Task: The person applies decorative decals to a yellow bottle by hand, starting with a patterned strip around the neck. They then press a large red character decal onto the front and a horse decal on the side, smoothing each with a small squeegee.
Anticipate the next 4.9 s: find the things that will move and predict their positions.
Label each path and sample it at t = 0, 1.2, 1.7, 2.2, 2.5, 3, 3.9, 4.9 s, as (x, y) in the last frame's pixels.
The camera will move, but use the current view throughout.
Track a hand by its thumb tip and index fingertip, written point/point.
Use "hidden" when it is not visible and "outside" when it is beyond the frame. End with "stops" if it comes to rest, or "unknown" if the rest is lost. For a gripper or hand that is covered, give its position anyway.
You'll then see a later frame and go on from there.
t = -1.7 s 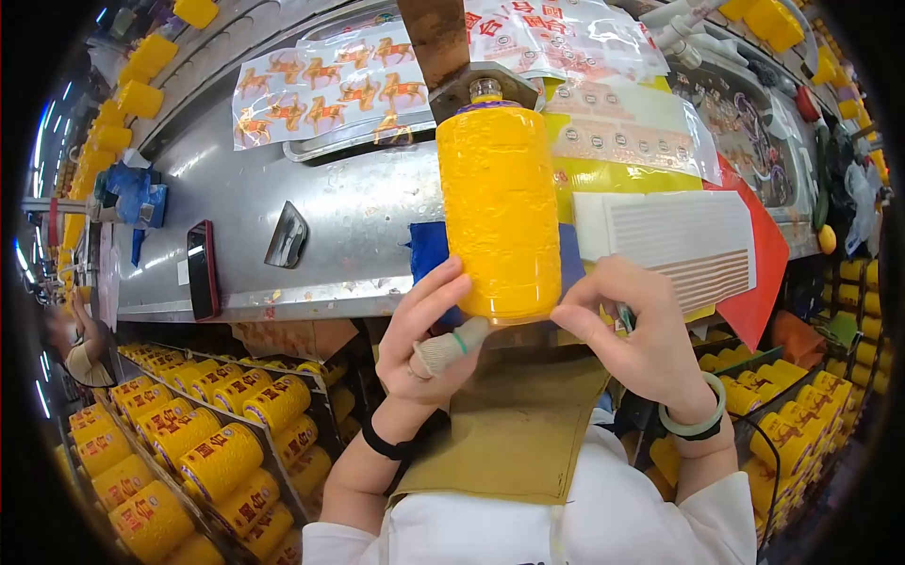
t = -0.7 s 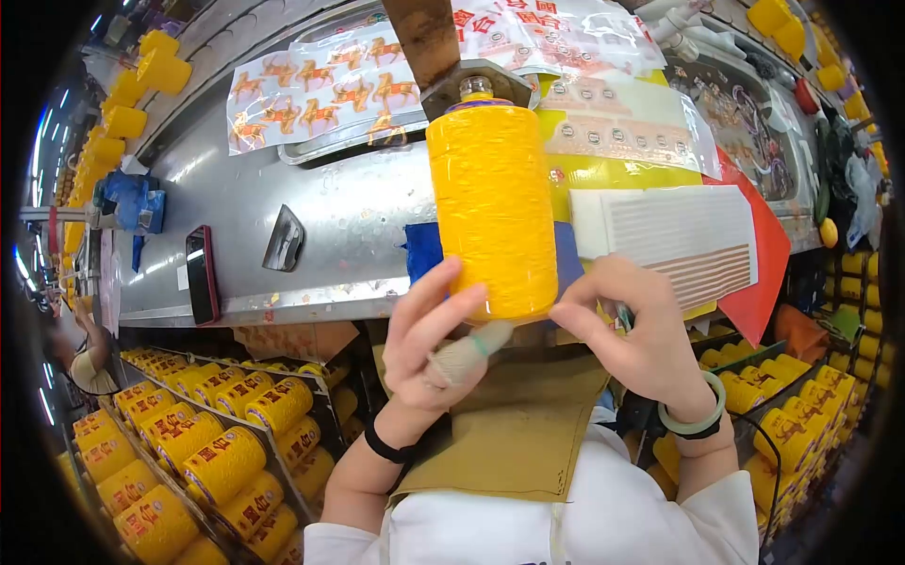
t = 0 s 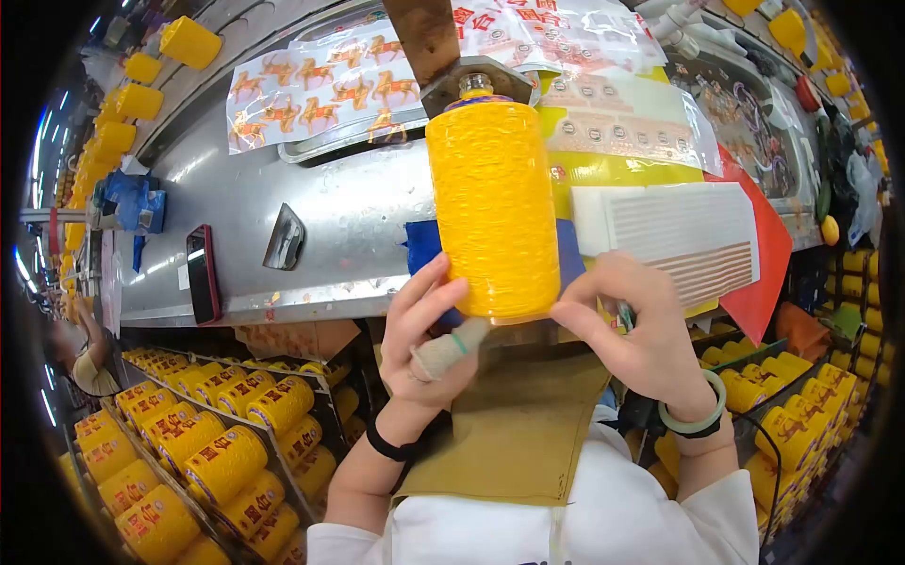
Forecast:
green and black squeegee: (622, 316) (619, 313) (612, 315) (601, 310) (605, 308) (634, 278) (688, 194) hidden
left hand: (484, 313)/(488, 311) (479, 313)/(471, 304) (486, 318)/(485, 310) (485, 310)/(469, 293) (506, 311)/(531, 310) (521, 315)/(540, 311) (499, 299)/(452, 211) (510, 303)/(437, 210)
right hand: (563, 312)/(574, 307) (555, 315)/(566, 306) (546, 313)/(561, 307) (541, 313)/(556, 296) (556, 290)/(554, 292) (592, 262)/(583, 260) (646, 188)/(643, 182) (772, 142)/(782, 151)

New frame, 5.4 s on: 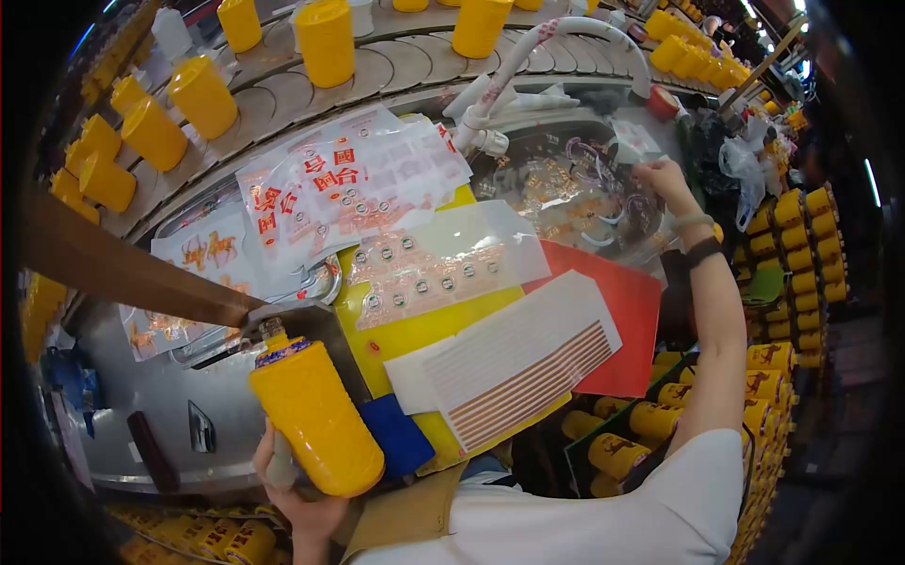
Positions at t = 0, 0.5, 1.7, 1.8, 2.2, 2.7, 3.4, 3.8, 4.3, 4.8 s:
yellow embossed bottle: (317, 414) (303, 428) (292, 441) (297, 436) (302, 433) (297, 440) (278, 459) stops
green and black squeegee: hidden (510, 299) (407, 359) (416, 353) hidden hidden (389, 403) (380, 449) (383, 433) (383, 431)
red character decal: hidden (433, 265) (333, 351) (346, 338) hidden hidden (327, 415) (305, 439) (318, 430) (308, 442)
left hand: (357, 469)/(282, 426) (307, 503)/(240, 416) (294, 445)/(242, 395) (287, 443)/(237, 398) (282, 446)/(245, 408) (273, 443)/(234, 406) (312, 455)/(267, 407) (309, 459)/(263, 429) (314, 476)/(296, 474) (303, 463)/(262, 434)
right hand: (636, 169)/(639, 177) (451, 262)/(437, 238) (356, 359)/(350, 334) (378, 357)/(371, 337) (373, 375)/(374, 356) (371, 371)/(380, 353) (348, 429)/(351, 413) (323, 429)/(310, 405) (325, 413)/(313, 384) (322, 432)/(308, 397)

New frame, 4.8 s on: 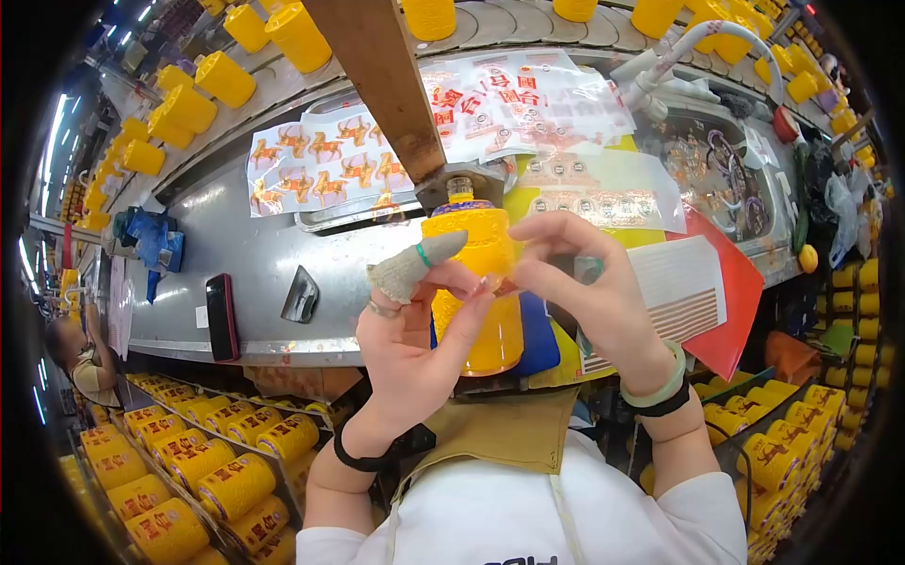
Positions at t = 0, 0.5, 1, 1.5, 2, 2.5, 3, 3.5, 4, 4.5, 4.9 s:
green and black squeegee: (583, 280) (596, 248) (579, 274) (567, 260) (545, 224) (557, 278) (524, 216) (531, 216) (526, 218) (548, 257) (544, 254)
red character decal: (501, 278) (525, 331) (504, 295) (482, 304) (467, 276) (472, 278) (470, 274) (468, 271) (473, 275) stops
left hand: (482, 304)/(460, 254) (508, 337)/(512, 309) (463, 302)/(435, 241) (475, 329)/(442, 251) (477, 302)/(445, 242) (485, 304)/(448, 240) (483, 303)/(434, 224) unknown
right hand: (521, 270)/(511, 238) (541, 238)/(541, 230) (519, 286)/(515, 271) (504, 268)/(496, 249) (491, 221)/(491, 204) (509, 283)/(515, 281) (466, 220)/(490, 209) (471, 232)/(482, 211) (541, 207)/(530, 190) (500, 290)/(510, 215) (500, 298)/(501, 211)

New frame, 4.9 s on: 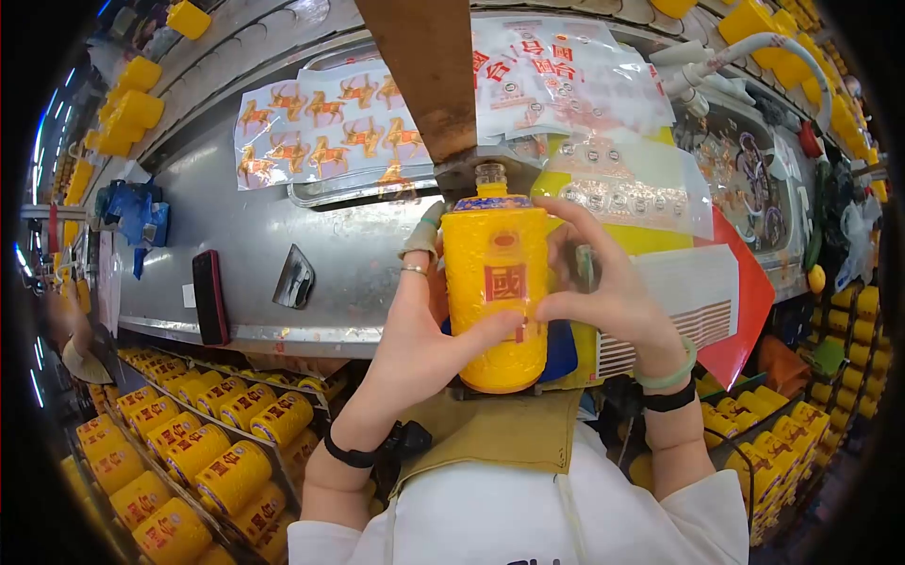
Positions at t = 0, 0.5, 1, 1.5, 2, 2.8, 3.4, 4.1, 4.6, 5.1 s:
green and black squeegee: (584, 266) (567, 220) (566, 214) (576, 262) (579, 264) (578, 261) (580, 256) (570, 186) (488, 236) (578, 298)
left hand: (516, 311)/(450, 217) (516, 319)/(457, 217) (506, 323)/(448, 211) (482, 272)/(446, 198) (480, 276)/(449, 197) (479, 269)/(446, 198) (479, 276)/(448, 196) (505, 288)/(449, 197) (503, 288)/(455, 201) (492, 324)/(443, 226)
right hand: (531, 312)/(538, 207) (501, 233)/(516, 194) (502, 221)/(514, 192) (514, 267)/(529, 201) (516, 271)/(530, 202) (515, 267)/(529, 203) (516, 262)/(528, 197) (571, 183)/(579, 117) (520, 226)/(483, 199) (519, 314)/(547, 221)

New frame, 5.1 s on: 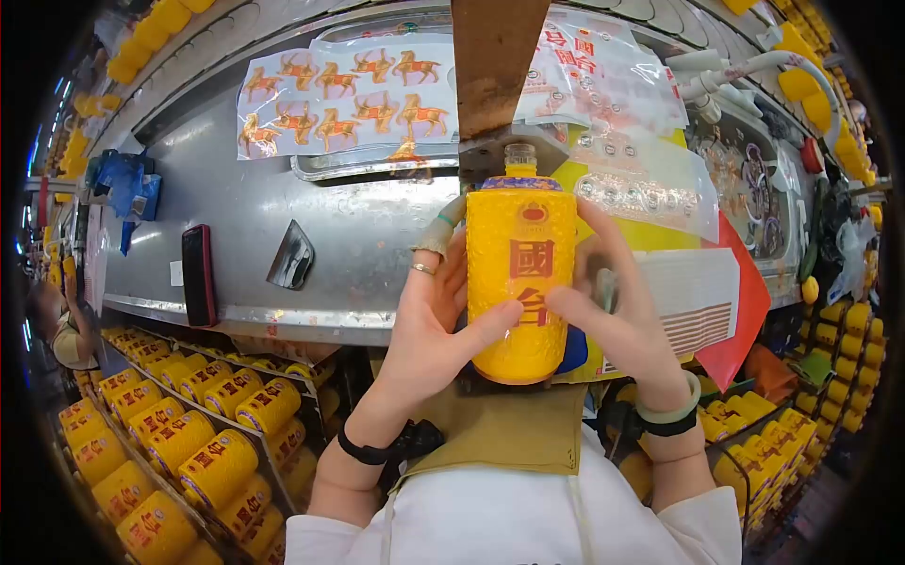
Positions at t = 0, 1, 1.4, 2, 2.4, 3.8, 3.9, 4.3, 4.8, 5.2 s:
green and black squeegee: (604, 288) (577, 242) (574, 253) (568, 310) (602, 275) (602, 125) (632, 160) (623, 229) (600, 248) (604, 236)
right hand: (546, 301)/(574, 208) (624, 245)/(610, 229) (620, 257)/(599, 243) (560, 381)/(544, 382) (611, 267)/(634, 222) (613, 146)/(601, 112) (622, 171)/(632, 128) (634, 218)/(651, 182) (609, 233)/(622, 198) (619, 221)/(628, 188)

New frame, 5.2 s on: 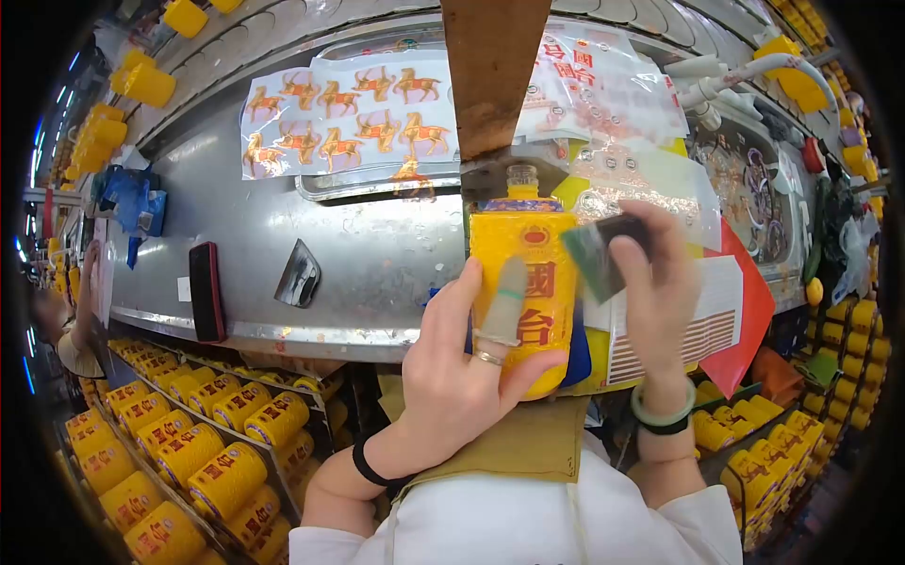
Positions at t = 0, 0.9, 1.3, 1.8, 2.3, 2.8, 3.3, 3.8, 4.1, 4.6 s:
yellow embossed bottle: (522, 298) (529, 314) (540, 311) (532, 299) (531, 301) (529, 303) (522, 300) stops
green and black squeegee: (604, 254) (566, 240) (607, 310) (600, 311) (577, 338) (583, 341) (598, 289) stops
left hand: (555, 357)/(513, 285) (455, 348)/(457, 274) (519, 390)/(480, 300) (542, 382)/(565, 331) (533, 381)/(544, 338) (540, 394)/(513, 331) (569, 401)/(543, 311) (570, 394)/(534, 318) (558, 391)/(519, 306) (549, 365)/(511, 276)
right hand: (619, 238)/(627, 206) (580, 279)/(579, 268) (602, 304)/(617, 268) (610, 308)/(610, 291) (602, 333)/(595, 322) (597, 371)/(587, 357) (612, 281)/(603, 251) (601, 300)/(581, 228) stops

